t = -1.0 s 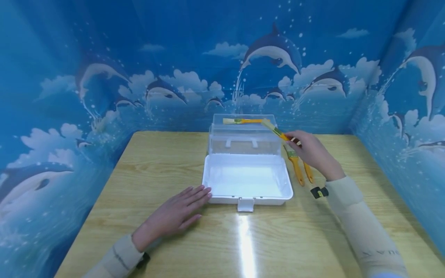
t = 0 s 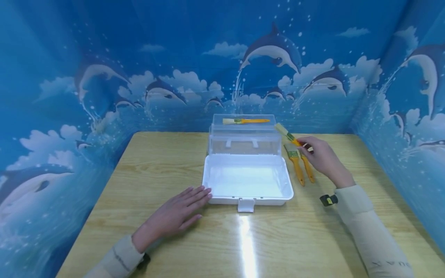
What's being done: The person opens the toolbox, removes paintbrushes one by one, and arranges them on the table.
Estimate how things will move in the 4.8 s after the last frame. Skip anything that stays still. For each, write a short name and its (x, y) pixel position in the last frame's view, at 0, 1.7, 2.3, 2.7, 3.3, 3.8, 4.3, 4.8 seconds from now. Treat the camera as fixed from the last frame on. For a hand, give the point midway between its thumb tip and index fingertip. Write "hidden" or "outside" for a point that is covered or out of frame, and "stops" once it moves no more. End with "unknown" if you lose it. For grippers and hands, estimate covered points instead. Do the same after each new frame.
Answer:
yellow-handled paintbrush: (294, 141) (309, 151) (313, 154) (314, 157) (319, 159) (317, 161) stops
right hand: (297, 145) (312, 153) (314, 156) (316, 158) (319, 160) (319, 162) (319, 162) (318, 166)

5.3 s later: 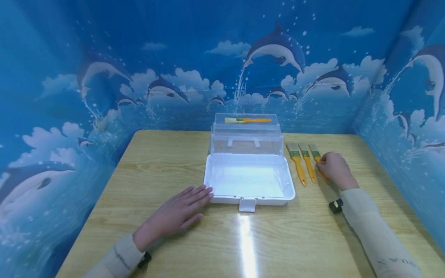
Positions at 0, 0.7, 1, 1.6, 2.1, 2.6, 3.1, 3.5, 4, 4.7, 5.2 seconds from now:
right hand: (319, 164) (318, 164) (318, 166) (317, 158) (305, 151) (289, 146) (275, 139) (270, 128) (263, 121) (252, 120) (247, 121)

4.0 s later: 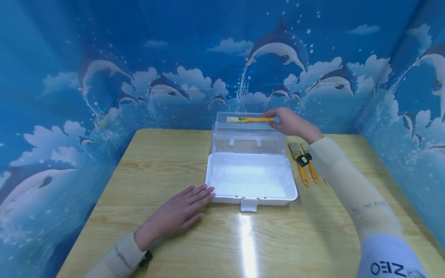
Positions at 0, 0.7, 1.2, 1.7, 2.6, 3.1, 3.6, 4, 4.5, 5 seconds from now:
yellow-handled paintbrush: (250, 120) (250, 120) (249, 120) (249, 120) (249, 118) (251, 116) (253, 117) (257, 118) (263, 119) (269, 121)
right hand: (265, 121) (254, 119) (249, 121) (248, 123) (249, 120) (250, 119) (253, 120) (258, 121) (264, 123) (271, 124)

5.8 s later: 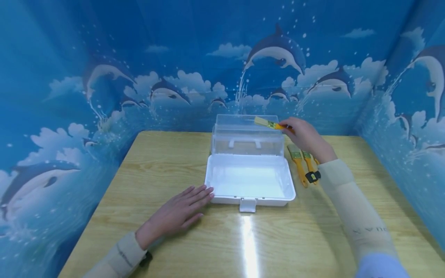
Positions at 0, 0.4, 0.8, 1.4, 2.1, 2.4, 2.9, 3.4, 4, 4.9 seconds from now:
yellow-handled paintbrush: (277, 126) (282, 129) (286, 130) (292, 134) (296, 138) (299, 140) (305, 143) (309, 146) (315, 148) (323, 151)
right hand: (280, 129) (286, 131) (290, 133) (294, 136) (299, 141) (302, 142) (307, 146) (311, 148) (316, 150) (324, 153)

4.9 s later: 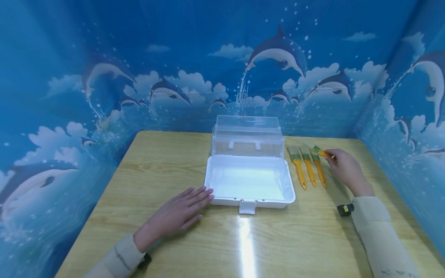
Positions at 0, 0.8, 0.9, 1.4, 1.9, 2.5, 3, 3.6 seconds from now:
yellow-handled paintbrush: (323, 153) (328, 157) (328, 158) (330, 160) (331, 162) (330, 163) (328, 164) hidden
right hand: (324, 156) (329, 160) (329, 161) (330, 162) (329, 168) stops

